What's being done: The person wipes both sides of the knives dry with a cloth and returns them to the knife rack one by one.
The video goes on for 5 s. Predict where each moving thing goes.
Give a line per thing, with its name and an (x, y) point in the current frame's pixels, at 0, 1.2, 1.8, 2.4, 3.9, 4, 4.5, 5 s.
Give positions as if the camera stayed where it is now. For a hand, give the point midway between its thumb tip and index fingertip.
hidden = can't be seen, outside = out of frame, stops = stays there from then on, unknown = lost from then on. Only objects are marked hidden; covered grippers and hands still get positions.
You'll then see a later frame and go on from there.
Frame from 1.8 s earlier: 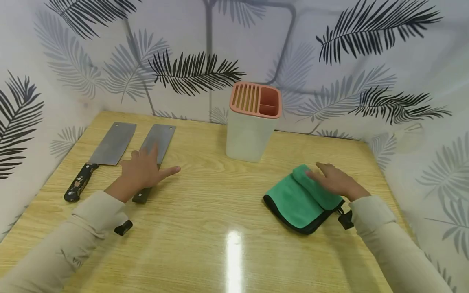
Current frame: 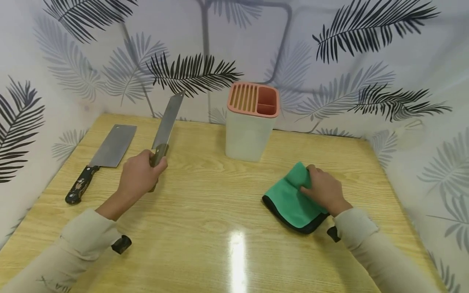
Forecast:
cleaver with olive-brown handle: (163, 137) (197, 129) (199, 149) (228, 154) (237, 145) (234, 142) (245, 154) (242, 156)
green cloth with black trim: (296, 199) (288, 192) (302, 193) (308, 146) (239, 150) (237, 155) (258, 109) (249, 127)
left hand: (168, 161) (196, 159) (209, 187) (229, 194) (235, 182) (235, 181) (239, 189) (239, 188)
right hand: (300, 176) (285, 184) (300, 184) (309, 139) (247, 148) (248, 154) (270, 109) (258, 129)

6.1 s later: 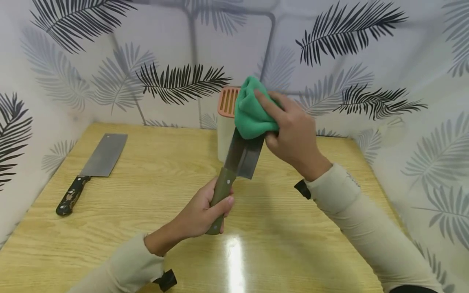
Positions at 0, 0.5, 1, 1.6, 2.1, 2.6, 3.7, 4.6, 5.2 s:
cleaver with olive-brown handle: (240, 153) (235, 149) (244, 152) (247, 153) (247, 150) (259, 155) (270, 157) (263, 156) (253, 155)
green cloth with black trim: (254, 111) (233, 156) (250, 139) (252, 140) (245, 163) (277, 119) (318, 117) (292, 118) (265, 128)
left hand: (235, 193) (231, 188) (239, 190) (238, 196) (237, 193) (241, 202) (243, 209) (241, 205) (246, 192)
right hand: (264, 114) (237, 146) (257, 135) (260, 133) (252, 153) (282, 115) (312, 107) (292, 121) (271, 122)

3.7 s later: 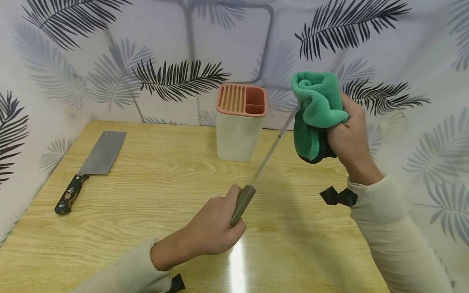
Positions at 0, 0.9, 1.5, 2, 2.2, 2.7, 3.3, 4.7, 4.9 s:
cleaver with olive-brown handle: (269, 154) (262, 152) (252, 152) (243, 139) (245, 140) (242, 146) (244, 145) (232, 139) (231, 133)
green cloth with black trim: (317, 112) (291, 114) (263, 125) (245, 157) (255, 144) (263, 129) (265, 125) (251, 143) (243, 159)
left hand: (242, 207) (240, 202) (244, 189) (230, 176) (231, 177) (240, 185) (239, 179) (244, 187) (241, 182)
right hand: (312, 102) (291, 117) (269, 118) (249, 148) (256, 136) (264, 124) (268, 119) (258, 137) (250, 151)

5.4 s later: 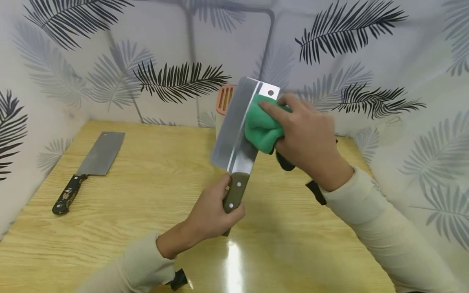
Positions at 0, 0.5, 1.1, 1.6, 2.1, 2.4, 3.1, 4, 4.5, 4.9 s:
cleaver with olive-brown handle: (239, 147) (237, 146) (241, 145) (238, 144) (242, 141) (245, 148) (248, 140) (255, 140) (264, 152) (262, 146)
green cloth with black trim: (264, 125) (254, 142) (265, 114) (246, 146) (243, 146) (266, 111) (238, 151) (248, 148) (280, 93) (267, 129)
left hand: (241, 194) (242, 193) (241, 191) (239, 189) (239, 188) (242, 191) (245, 191) (251, 192) (259, 195) (256, 193)
right hand: (272, 118) (263, 136) (273, 111) (254, 142) (250, 140) (272, 108) (241, 144) (239, 143) (278, 94) (257, 124)

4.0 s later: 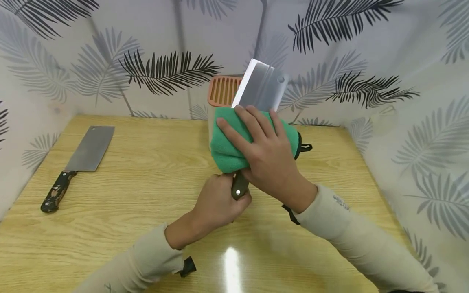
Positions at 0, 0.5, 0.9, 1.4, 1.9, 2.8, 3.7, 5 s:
cleaver with olive-brown handle: (248, 132) (256, 144) (254, 139) (236, 122) (252, 137) (225, 125) (238, 115) (240, 120)
green cloth with black trim: (240, 141) (272, 83) (259, 121) (235, 168) (256, 147) (236, 185) (238, 180) (244, 167)
left hand: (244, 184) (252, 188) (249, 186) (239, 183) (252, 176) (234, 158) (232, 154) (238, 164)
right hand: (230, 136) (269, 84) (249, 116) (239, 153) (256, 133) (237, 172) (232, 168) (245, 154)

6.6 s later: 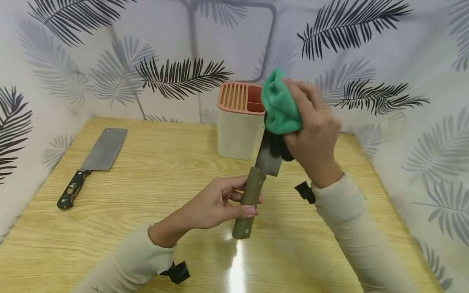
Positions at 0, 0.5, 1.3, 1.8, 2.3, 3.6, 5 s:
cleaver with olive-brown handle: (271, 149) (254, 138) (261, 137) (259, 145) (248, 135) (244, 140) (251, 140)
green cloth with black trim: (281, 106) (255, 154) (262, 172) (275, 125) (258, 173) (255, 133) hidden
left hand: (259, 194) (254, 182) (255, 183) (257, 184) (250, 178) (246, 181) (244, 183)
right hand: (284, 98) (253, 144) (255, 163) (270, 121) (248, 167) (248, 124) unknown

